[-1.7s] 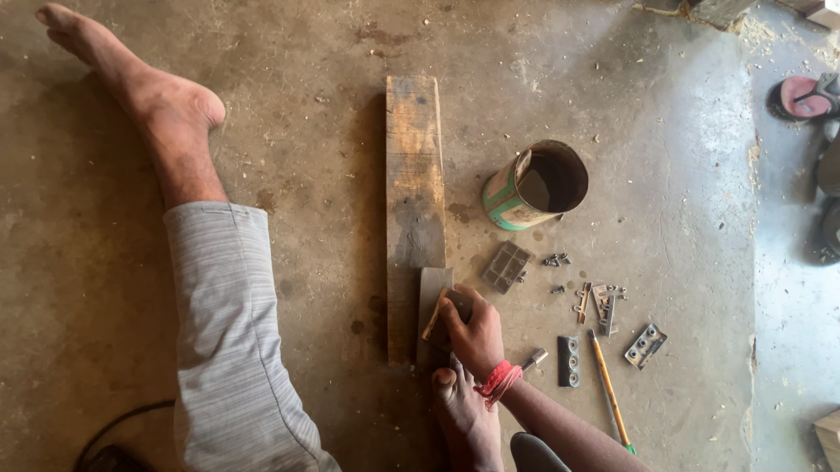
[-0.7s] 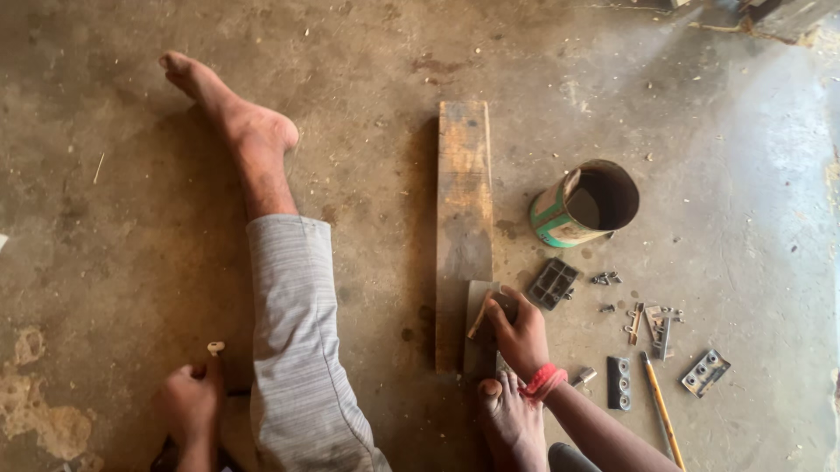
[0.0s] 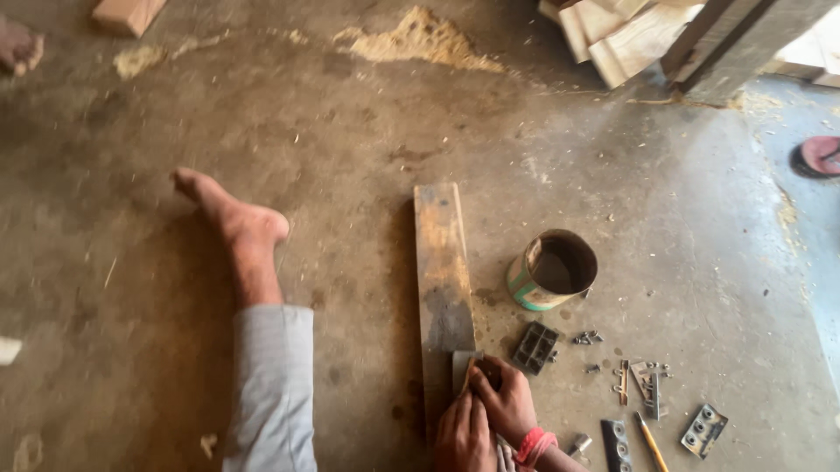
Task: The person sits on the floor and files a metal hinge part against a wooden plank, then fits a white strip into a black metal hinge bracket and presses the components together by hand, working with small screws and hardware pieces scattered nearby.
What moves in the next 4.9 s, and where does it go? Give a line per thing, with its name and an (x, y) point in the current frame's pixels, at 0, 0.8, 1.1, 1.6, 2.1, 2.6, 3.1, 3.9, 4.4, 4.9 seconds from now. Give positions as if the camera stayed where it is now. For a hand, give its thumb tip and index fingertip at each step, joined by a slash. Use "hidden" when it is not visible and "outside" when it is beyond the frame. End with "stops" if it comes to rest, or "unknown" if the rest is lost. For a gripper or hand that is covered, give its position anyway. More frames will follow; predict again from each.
steel planer blade in black holder: (482, 375) (483, 407) (483, 358) (488, 350) (486, 355) (485, 354) (485, 348) (486, 364) (483, 365) (485, 371)
left hand: (484, 411)/(475, 383) (491, 429)/(482, 396) (482, 398)/(477, 368) (488, 386)/(475, 359) (490, 393)/(478, 366) (489, 389)/(476, 364) (487, 383)/(476, 358) (486, 398)/(476, 373) (491, 396)/(477, 373) (491, 414)/(480, 384)
right hand: (470, 368)/(473, 359) (473, 391)/(477, 383) (481, 345)/(485, 339) (479, 333)/(483, 331) (480, 336)/(483, 330) (475, 336)/(479, 330) (477, 324)/(480, 321) (478, 341)/(481, 337) (480, 346)/(483, 340) (479, 355)/(481, 352)

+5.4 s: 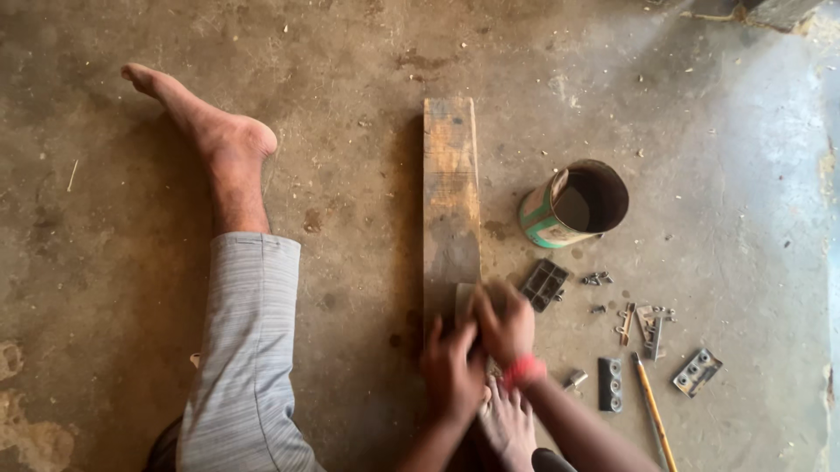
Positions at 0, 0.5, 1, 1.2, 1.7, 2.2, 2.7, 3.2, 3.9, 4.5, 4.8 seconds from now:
steel planer blade in black holder: (480, 307) (483, 311) (484, 316) (485, 279) (489, 282) (486, 272) (471, 278) (473, 274) (484, 342) (482, 326) (483, 312)
left hand: (483, 343)/(474, 319) (483, 352)/(475, 324) (485, 336)/(477, 312) (484, 318)/(479, 294) (488, 313)/(481, 286) (490, 309)/(482, 285) (481, 308)/(476, 288) (478, 305)/(471, 287) (490, 351)/(481, 325) (489, 355)/(478, 326) (485, 338)/(475, 307)
right hand: (477, 288)/(480, 285) (479, 301)/(484, 292) (477, 301)/(480, 292) (482, 265)/(480, 269) (483, 264)/(486, 258) (479, 254)/(481, 252) (472, 260)/(477, 255) (470, 257)/(474, 254) (480, 316)/(481, 305) (472, 302)/(476, 294) (472, 290)/(474, 286)

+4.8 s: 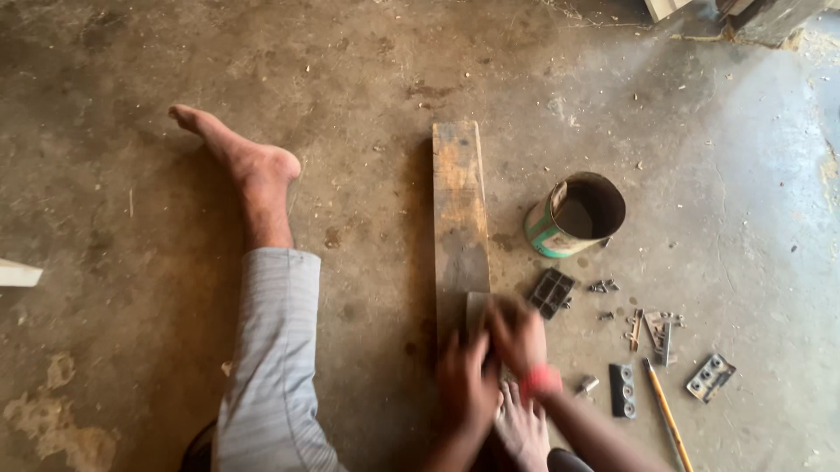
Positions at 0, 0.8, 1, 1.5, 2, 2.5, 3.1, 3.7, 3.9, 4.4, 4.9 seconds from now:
steel planer blade in black holder: (495, 323) (491, 295) (492, 315) (495, 318) (495, 357) (497, 351) (632, 218) (579, 213) (622, 192) (635, 190) (580, 287)
left hand: (498, 348)/(487, 318) (495, 328)/(484, 303) (497, 348)/(485, 318) (497, 348)/(487, 318) (494, 382)/(490, 347) (494, 386)/(487, 345) (463, 373)/(446, 348) (450, 350)/(442, 337) (441, 346)/(440, 339) (449, 343)/(450, 349) (443, 334)/(435, 325)
right hand: (484, 301)/(486, 298) (486, 271)/(490, 268) (484, 296)/(483, 295) (484, 302)/(487, 296) (490, 321)/(490, 317) (490, 322)/(486, 324) (629, 204)/(635, 201) (573, 215)/(584, 212) (615, 200)/(624, 187) (626, 195)/(639, 177) (579, 271)/(596, 259)

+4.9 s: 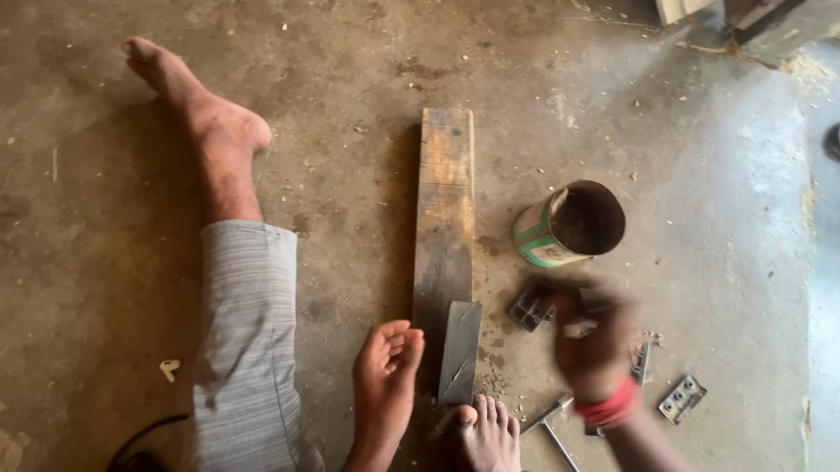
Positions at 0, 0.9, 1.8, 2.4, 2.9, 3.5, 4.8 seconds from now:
steel planer blade in black holder: (567, 302) (512, 398) (498, 426) (485, 425) (473, 439) (504, 400) (517, 394)
left hand: (415, 336)/(407, 325) (467, 389)/(466, 385) (473, 407)/(462, 376) (478, 393)/(474, 365) (479, 373)/(475, 364) (476, 403)/(477, 367) (523, 426)/(486, 346)
right hand: (567, 284)/(586, 274) (530, 412)/(497, 389) (510, 437)/(481, 424) (501, 433)/(480, 425) (490, 441)/(458, 424) (512, 408)/(487, 396) (513, 433)/(544, 406)

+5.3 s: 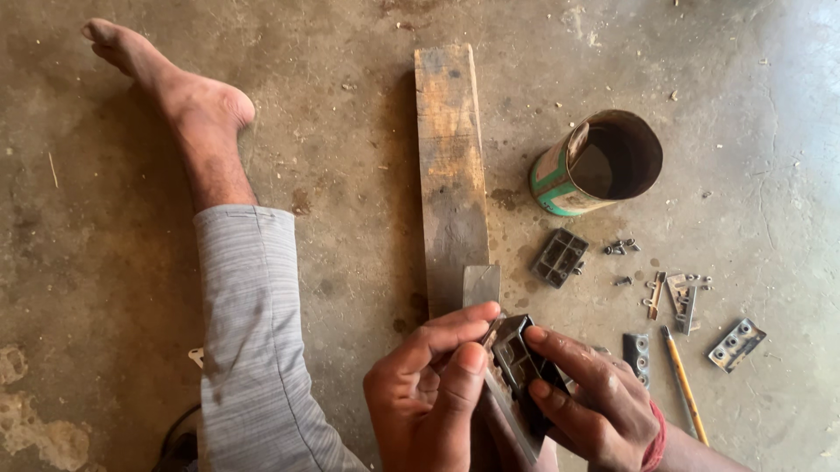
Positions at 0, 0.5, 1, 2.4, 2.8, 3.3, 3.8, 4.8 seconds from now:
steel planer blade in black holder: (522, 375) (537, 360) (539, 368) (547, 381) (548, 382) (561, 395) (594, 389) (598, 407)
left hand: (478, 355)/(484, 332) (529, 407)/(501, 319) (576, 440)/(495, 313) (584, 457)/(502, 324) (613, 461)/(505, 337) (541, 386)/(511, 327) (562, 406)/(520, 388) (586, 440)/(523, 406)
right hand: (523, 402)/(545, 377) (531, 394)/(567, 375) (541, 378)/(572, 367) (532, 378)/(573, 365) (506, 388)/(570, 361) (526, 404)/(576, 371) (574, 412)/(596, 376) (586, 437)/(598, 393)

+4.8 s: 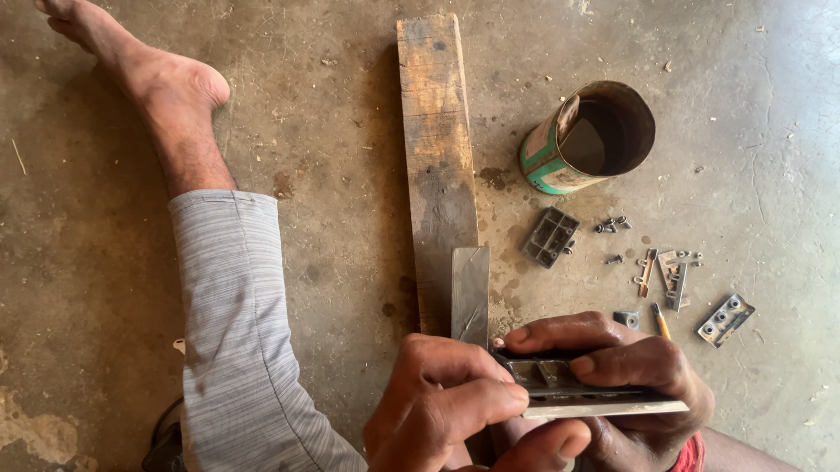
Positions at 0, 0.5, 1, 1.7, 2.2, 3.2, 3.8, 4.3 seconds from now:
steel planer blade in black holder: (588, 388) (588, 390) (589, 391) (588, 387) (591, 391) (574, 362) (553, 365) (533, 357)
left hand: (576, 422)/(511, 391) (571, 421)/(510, 393) (567, 431)/(515, 400) (558, 420)/(524, 401) (569, 431)/(523, 403) (511, 405)/(496, 362) (498, 362)/(490, 342) (487, 358)/(481, 363)
right hand: (575, 418)/(588, 374) (577, 415)/(585, 373) (581, 414)/(584, 371) (572, 406)/(587, 370) (582, 413)/(589, 368) (574, 393)/(569, 339) (556, 392)/(546, 348) (534, 385)/(520, 339)

